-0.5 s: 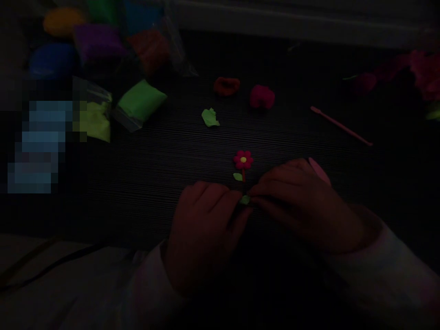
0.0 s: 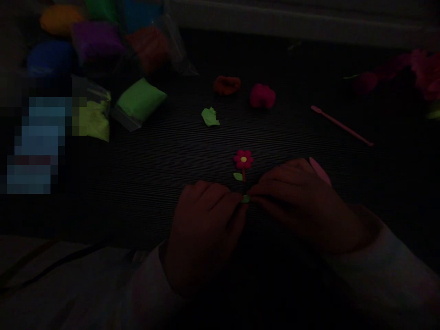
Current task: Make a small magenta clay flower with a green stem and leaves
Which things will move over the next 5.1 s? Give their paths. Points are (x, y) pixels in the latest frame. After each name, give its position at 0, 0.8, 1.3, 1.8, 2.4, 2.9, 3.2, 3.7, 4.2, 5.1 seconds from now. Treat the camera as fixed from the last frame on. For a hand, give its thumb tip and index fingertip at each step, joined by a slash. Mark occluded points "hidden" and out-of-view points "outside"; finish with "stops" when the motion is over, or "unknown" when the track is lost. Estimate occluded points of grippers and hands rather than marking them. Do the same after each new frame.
magenta clay flower with stem: (243, 162) (243, 162) (243, 162) (243, 162) (243, 162) (243, 162) (244, 161) (247, 173) stops
small green clay leaf: (246, 198) (246, 197) (247, 198) (245, 197) (245, 197) (255, 186) (255, 186) (255, 191) (254, 191) (252, 189)
left hand: (244, 207)/(241, 204) (242, 217)/(248, 202) (241, 217)/(246, 199) (243, 219)/(249, 203) (241, 218)/(245, 203) (231, 185)/(237, 156) (243, 159)/(252, 135) (248, 167)/(257, 152) (244, 169)/(258, 152) (241, 210)/(249, 199)
right hand: (257, 199)/(249, 196) (257, 198)/(248, 196) (257, 197)/(249, 195) (257, 196)/(249, 194) (257, 199)/(247, 193) (267, 189)/(260, 187) (266, 188)/(258, 180) (263, 191)/(259, 190) (266, 189)/(259, 187) (264, 190)/(257, 185)

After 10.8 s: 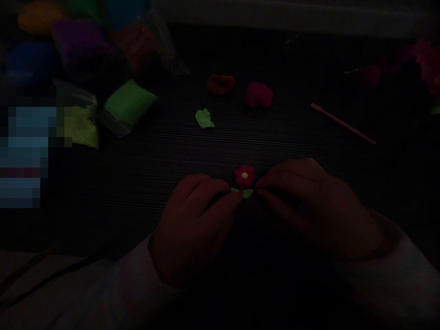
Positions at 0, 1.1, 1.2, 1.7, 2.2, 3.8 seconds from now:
left hand: (233, 204)/(241, 195) (235, 198)/(240, 192) (234, 197)/(238, 192) (220, 184)/(229, 180) (214, 183)/(227, 183) (174, 157)/(172, 144)
right hand: (263, 193)/(255, 188) (256, 202)/(248, 198) (256, 202)/(249, 199) (265, 180)/(256, 178) (260, 165)/(257, 157) unknown

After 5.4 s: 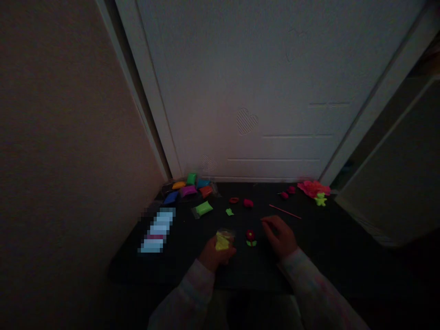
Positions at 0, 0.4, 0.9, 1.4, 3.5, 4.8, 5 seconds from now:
bag of yellow clay: (223, 241) (230, 250) (230, 247) (183, 231) (189, 213) stops
left hand: (228, 239)/(231, 241) (241, 261)/(236, 248) (233, 242)/(231, 242) (191, 230)/(183, 224) unknown
right hand: (261, 226)/(259, 219) (241, 254)/(239, 246) (243, 252)/(241, 252) (245, 247)/(242, 244) (259, 236)/(260, 225) (272, 240)/(270, 235) (267, 247)/(263, 244)

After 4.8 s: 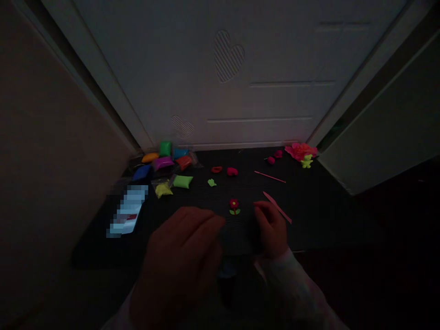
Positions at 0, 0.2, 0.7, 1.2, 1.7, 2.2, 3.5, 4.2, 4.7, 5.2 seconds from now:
left hand: (214, 225)/(220, 219) (222, 216)/(228, 213) (231, 218)/(234, 215) (233, 217)/(236, 214) (234, 218)/(237, 214) (233, 217)/(236, 213) (234, 218)/(236, 214) (229, 215)/(232, 212) stops
right hand: (255, 208)/(253, 203) (250, 215)/(246, 213) (246, 221)/(238, 215) (245, 223)/(238, 215) (246, 223)/(238, 213) (247, 223)/(239, 214) (246, 221)/(239, 216) (244, 227)/(235, 216) stops

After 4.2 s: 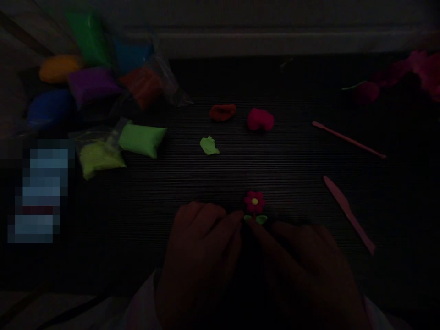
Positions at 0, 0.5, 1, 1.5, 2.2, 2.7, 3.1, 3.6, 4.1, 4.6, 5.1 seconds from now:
magenta clay flower with stem: (254, 204) (254, 204) (254, 204) (254, 204) (254, 204) (254, 204) (254, 204) (257, 207) (257, 206) (233, 205) (237, 196)
small green clay leaf: (261, 219) (261, 219) (261, 219) (261, 219) (261, 219) (261, 219) (261, 219) (262, 222) (263, 220) (247, 228) (246, 215)
left hand: (237, 226)/(244, 217) (241, 226)/(245, 221) (240, 227)/(244, 222) (240, 227)/(245, 219) (240, 226)/(245, 220) (241, 227)/(245, 221) (241, 227)/(245, 221) (250, 206)/(250, 193) (260, 201)/(258, 198) (232, 207)/(225, 185) (227, 183)/(224, 176)
right hand: (267, 254)/(249, 224) (265, 253)/(248, 223) (265, 250)/(248, 224) (281, 253)/(263, 226) (283, 257)/(265, 229) (281, 257)/(263, 229) (280, 255)/(263, 229) (298, 242)/(284, 220) (304, 238)/(291, 219) (305, 238)/(292, 220) (303, 235)/(290, 218)

